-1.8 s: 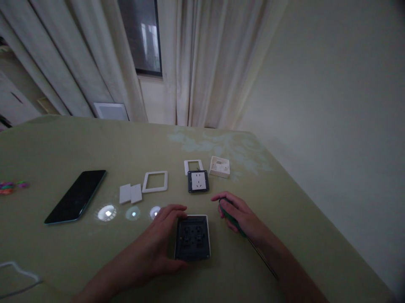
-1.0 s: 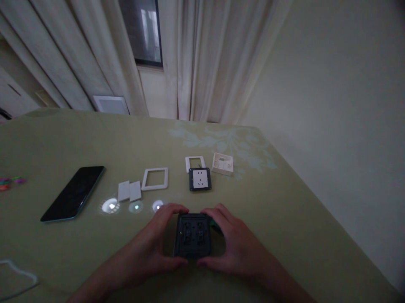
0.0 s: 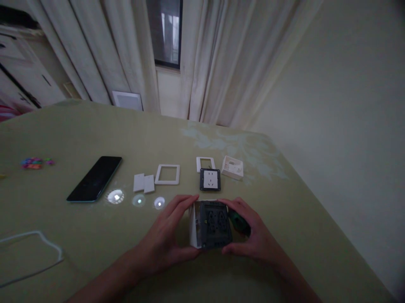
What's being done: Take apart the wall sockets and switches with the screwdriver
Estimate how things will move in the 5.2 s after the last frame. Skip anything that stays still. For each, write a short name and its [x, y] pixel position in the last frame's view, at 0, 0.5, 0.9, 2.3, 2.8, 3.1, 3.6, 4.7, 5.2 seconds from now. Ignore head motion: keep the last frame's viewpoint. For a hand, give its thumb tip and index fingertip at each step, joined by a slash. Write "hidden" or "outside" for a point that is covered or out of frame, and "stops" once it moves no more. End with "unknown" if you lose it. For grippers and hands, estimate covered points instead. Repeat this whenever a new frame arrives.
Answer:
black switch module: [213, 224] [213, 226] [214, 226] [212, 227] [207, 225] [206, 225] [205, 227] [208, 232] [203, 239]
white switch back box: [194, 226] [195, 229] [195, 230] [194, 231] [192, 226] [191, 226] [205, 228] hidden hidden
green-handled screwdriver: [239, 223] [240, 224] [241, 224] [237, 223] [230, 225] [227, 225] [260, 221] [216, 199] [211, 209]
left hand: [194, 243]/[198, 198] [198, 249]/[198, 199] [198, 250]/[198, 201] [201, 251]/[203, 205] [195, 243]/[202, 201] [193, 244]/[201, 206] [193, 242]/[202, 205] [195, 247]/[205, 211] [195, 255]/[206, 226]
right hand: [220, 255]/[218, 201] [221, 255]/[219, 201] [220, 254]/[219, 201] [217, 254]/[215, 203] [211, 253]/[211, 207] [209, 252]/[210, 205] [275, 187]/[253, 206] [209, 181]/[207, 187] [200, 206]/[204, 207]

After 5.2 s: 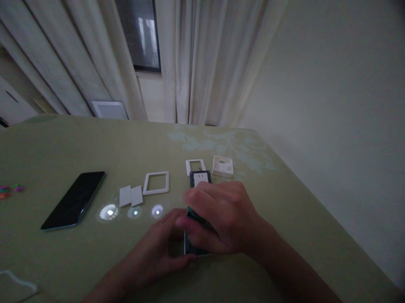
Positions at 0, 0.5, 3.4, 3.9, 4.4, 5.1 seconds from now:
black switch module: [197, 246] [195, 240] [199, 235] [199, 237] [200, 233] [201, 238]
left hand: [190, 265]/[199, 232] [188, 248]/[198, 218] [189, 253]/[194, 219] stops
right hand: [182, 215]/[188, 215] [193, 227]/[171, 197] [188, 231]/[182, 218] [195, 220]/[175, 207] [186, 239]/[177, 221] [192, 227]/[187, 219]

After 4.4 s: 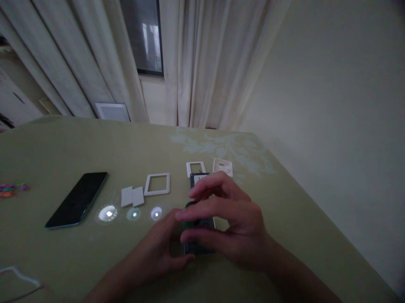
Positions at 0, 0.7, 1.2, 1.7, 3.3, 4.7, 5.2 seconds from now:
green-handled screwdriver: [190, 215] [193, 208] [199, 219] [193, 211] [193, 216] [192, 224] [187, 215]
left hand: [189, 254]/[195, 222] [190, 254]/[194, 219] [189, 254]/[195, 216] [188, 252]/[193, 221] [190, 254]/[196, 215] [189, 252]/[195, 213] [189, 249]/[194, 218]
right hand: [187, 235]/[179, 218] [192, 225]/[188, 216] [184, 236]/[177, 200] [194, 222]/[174, 198] [184, 234]/[180, 216] [176, 249]/[172, 211] [192, 220]/[174, 202]

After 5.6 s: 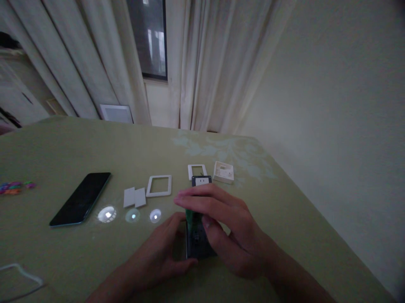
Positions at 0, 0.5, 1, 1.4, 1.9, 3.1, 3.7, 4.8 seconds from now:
black switch module: [199, 241] [203, 236] [201, 237] [206, 236] [209, 236] [210, 243] [208, 244] [198, 236]
white switch back box: hidden [203, 238] [187, 239] [189, 240] [191, 241] [193, 248] [192, 248] [200, 245]
green-handled screwdriver: [191, 219] [242, 219] [234, 222] [228, 223] [223, 224] [230, 233] [225, 230] [222, 208]
left hand: [191, 256]/[194, 225] [190, 257]/[193, 219] [189, 253]/[191, 221] [196, 265]/[194, 216] [189, 261]/[195, 219] [191, 268]/[197, 221] [192, 269]/[197, 222] outside
right hand: [200, 222]/[170, 204] [239, 187]/[228, 171] [204, 274]/[197, 215] [203, 266]/[200, 216] [210, 267]/[206, 216] [213, 268]/[208, 218] [210, 270]/[205, 219] [213, 208]/[211, 200]

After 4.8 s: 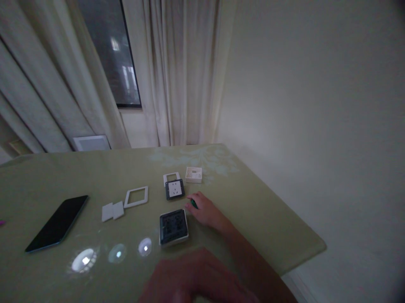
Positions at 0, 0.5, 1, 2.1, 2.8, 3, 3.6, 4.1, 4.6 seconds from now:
green-handled screwdriver: [193, 203] [188, 200] [187, 204] [180, 184] [164, 187] [164, 187] [157, 188] [152, 186] [150, 184]
right hand: [184, 204]/[184, 199] [181, 207]/[184, 199] [184, 209]/[183, 201] [178, 163]/[180, 178] [161, 172]/[161, 185] [162, 172]/[160, 185] [149, 192]/[148, 191] [146, 194]/[140, 176] [151, 188]/[141, 173]

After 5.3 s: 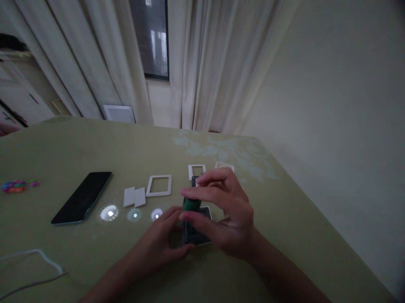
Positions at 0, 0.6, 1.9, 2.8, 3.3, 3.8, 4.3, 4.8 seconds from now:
white switch back box: hidden hidden hidden hidden [200, 230] [200, 230] [197, 233] [186, 239]
green-handled screwdriver: [191, 206] [193, 204] [189, 208] [196, 202] [203, 206] [212, 211] [216, 226] [208, 229]
right hand: [190, 208]/[182, 192] [191, 206]/[189, 193] [188, 212]/[182, 200] [192, 209]/[183, 191] [186, 208]/[211, 201] [211, 222]/[207, 208] [201, 260]/[200, 214] [198, 262]/[191, 217]

